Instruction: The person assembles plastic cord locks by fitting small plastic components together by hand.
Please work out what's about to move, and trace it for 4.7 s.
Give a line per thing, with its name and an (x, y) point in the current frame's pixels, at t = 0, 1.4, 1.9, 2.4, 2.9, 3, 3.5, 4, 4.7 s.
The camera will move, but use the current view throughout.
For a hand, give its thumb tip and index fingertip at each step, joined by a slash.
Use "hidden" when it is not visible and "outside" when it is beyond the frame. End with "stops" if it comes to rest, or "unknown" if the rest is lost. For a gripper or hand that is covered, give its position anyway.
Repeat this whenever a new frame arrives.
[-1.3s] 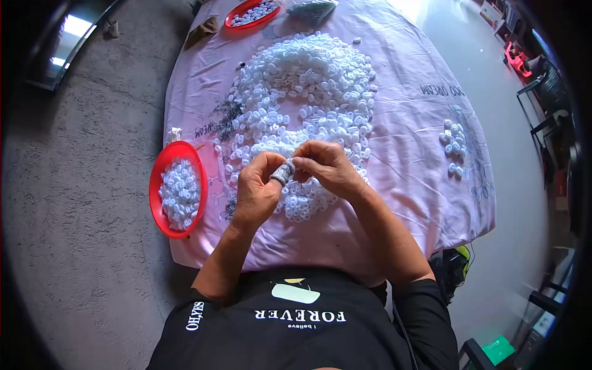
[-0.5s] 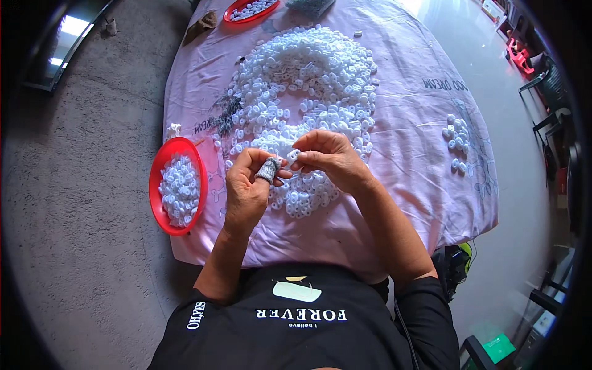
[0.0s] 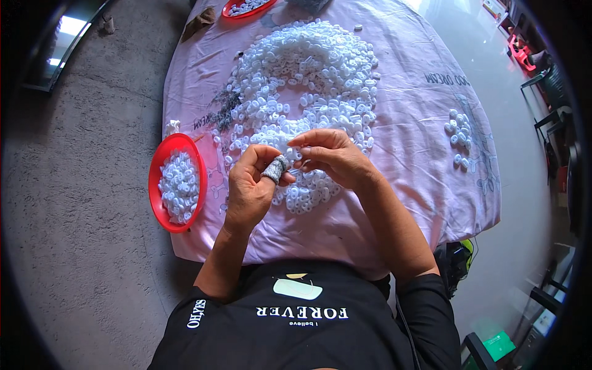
right hand: (303, 150)/(291, 145) (301, 158)/(285, 145) (301, 160)/(285, 145) (301, 161)/(285, 147) (298, 163)/(283, 149) (298, 165)/(282, 151) (299, 165)/(284, 152) (297, 167)/(285, 157) unknown

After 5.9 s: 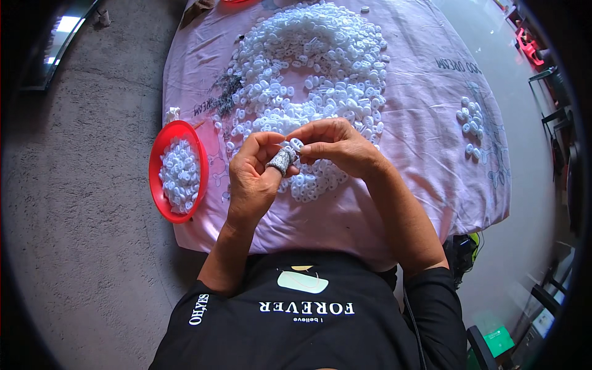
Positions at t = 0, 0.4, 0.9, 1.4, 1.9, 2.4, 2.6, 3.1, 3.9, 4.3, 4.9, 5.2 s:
white plastic cord lock body: (296, 144) (296, 145) (295, 146) (294, 150) (313, 132) (395, 216) (400, 237) (351, 282) (332, 293) stops
thin wooden toothpick: (280, 145) (281, 146) (281, 146) (278, 150) hidden hidden hidden hidden (317, 304) (317, 304) (320, 300) (318, 299)
left hand: (280, 162)/(283, 139) (282, 162)/(286, 140) (284, 159)/(287, 140) (278, 160)/(281, 143) (299, 212)/(299, 199) (253, 220)/(252, 214) (253, 222)/(252, 217) (246, 234)/(247, 229) (303, 308)/(311, 306) (303, 308)/(313, 306) (307, 307)/(319, 300) (309, 307)/(318, 300)
right hand: (302, 150)/(289, 141) (301, 151)/(288, 141) (301, 153)/(288, 141) (300, 154)/(289, 146) (317, 140)/(305, 127) (395, 219)/(389, 200) (402, 241)/(397, 221) (356, 286)/(343, 271) (338, 299)/(324, 281) (331, 299)/(322, 283) stops

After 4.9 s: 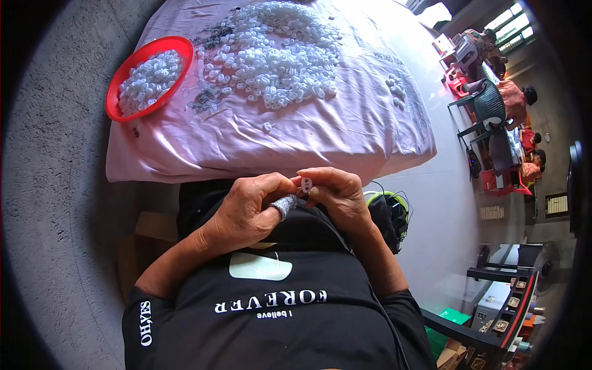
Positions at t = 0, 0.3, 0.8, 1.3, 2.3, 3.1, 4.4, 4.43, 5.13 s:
left hand: (282, 207)/(298, 192) (285, 206)/(296, 193) (282, 203)/(293, 192) (279, 205)/(289, 196) stops

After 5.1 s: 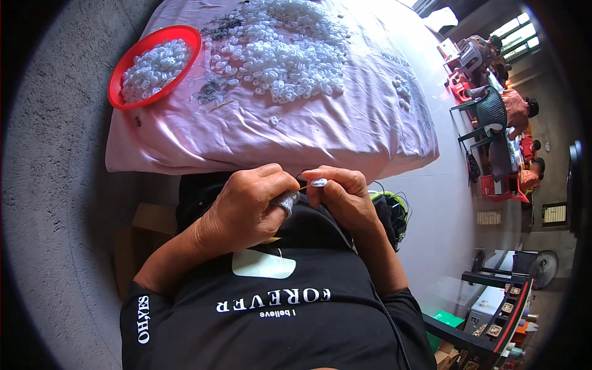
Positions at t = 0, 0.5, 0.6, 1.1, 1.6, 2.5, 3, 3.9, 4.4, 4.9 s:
white plastic cord lock body: (319, 182) (312, 184) (313, 185) (315, 185) (316, 183) (315, 181) (315, 182) (312, 181) (309, 178) (307, 173)
left hand: (282, 200)/(295, 189) (279, 198)/(292, 187) (280, 199)/(295, 188) (280, 197)/(297, 187) (277, 196)/(296, 189) (274, 198)/(297, 190) (276, 198)/(293, 190) (274, 197)/(295, 188) (277, 197)/(297, 187) (273, 191)/(293, 179)
right hand: (324, 183)/(303, 176) (315, 185)/(298, 178) (317, 185)/(301, 178) (322, 185)/(300, 179) (322, 183)/(301, 177) (323, 180)/(303, 176) (323, 181)/(302, 175) (319, 179)/(299, 175) (317, 174)/(301, 173) (315, 169)/(302, 173)

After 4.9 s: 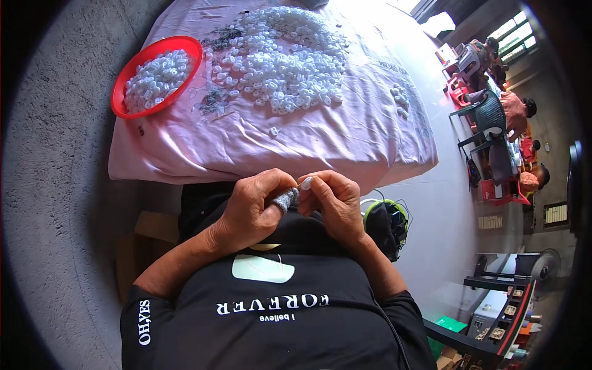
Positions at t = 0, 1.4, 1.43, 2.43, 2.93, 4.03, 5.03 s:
white plastic cord lock body: (306, 183) (292, 186) (292, 187) (311, 156) (307, 132) (303, 129) (301, 131)
left hand: (274, 201)/(293, 189) (273, 202)/(290, 176) (272, 202)/(290, 176) (251, 164)/(261, 151) (252, 136)/(259, 126) (237, 137)/(239, 132) (262, 135)/(269, 130)
right hand: (314, 179)/(302, 183) (300, 177)/(293, 185) (300, 177)/(293, 184) (317, 152)/(309, 155) (309, 132)/(309, 125) (304, 137)/(310, 125) (310, 130)/(312, 123)

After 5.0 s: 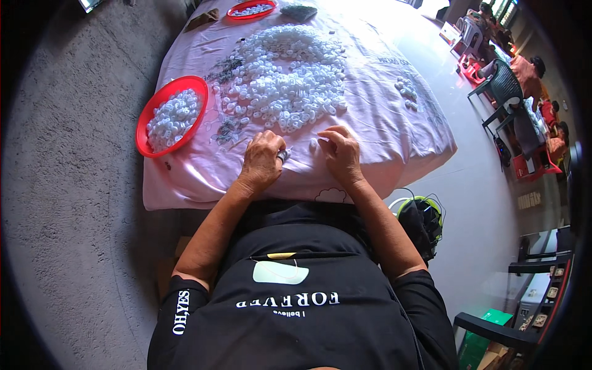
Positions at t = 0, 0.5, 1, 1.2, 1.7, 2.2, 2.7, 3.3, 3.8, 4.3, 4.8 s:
white plastic cord lock body: (313, 144) (293, 150) (295, 147) (293, 150) (293, 149) (291, 151) (289, 153) hidden hidden hidden hidden
left hand: (277, 154)/(282, 148) (275, 161)/(282, 151) (256, 143)/(262, 136) (260, 145)/(263, 141) (271, 144)/(270, 141) (271, 151)/(277, 143) (273, 152)/(279, 144) (274, 149)/(285, 139) (282, 146)/(295, 138) (279, 146)/(295, 133) (272, 146)/(283, 134)
right hand: (321, 141)/(321, 135) (300, 150)/(298, 147) (296, 145)/(296, 146) (295, 145)/(295, 147) (295, 146)/(294, 148) (292, 149)/(292, 150) (292, 151)/(290, 151) (290, 151)/(290, 152) (290, 152)/(290, 153) (293, 150)/(292, 153) (294, 148)/(293, 150)

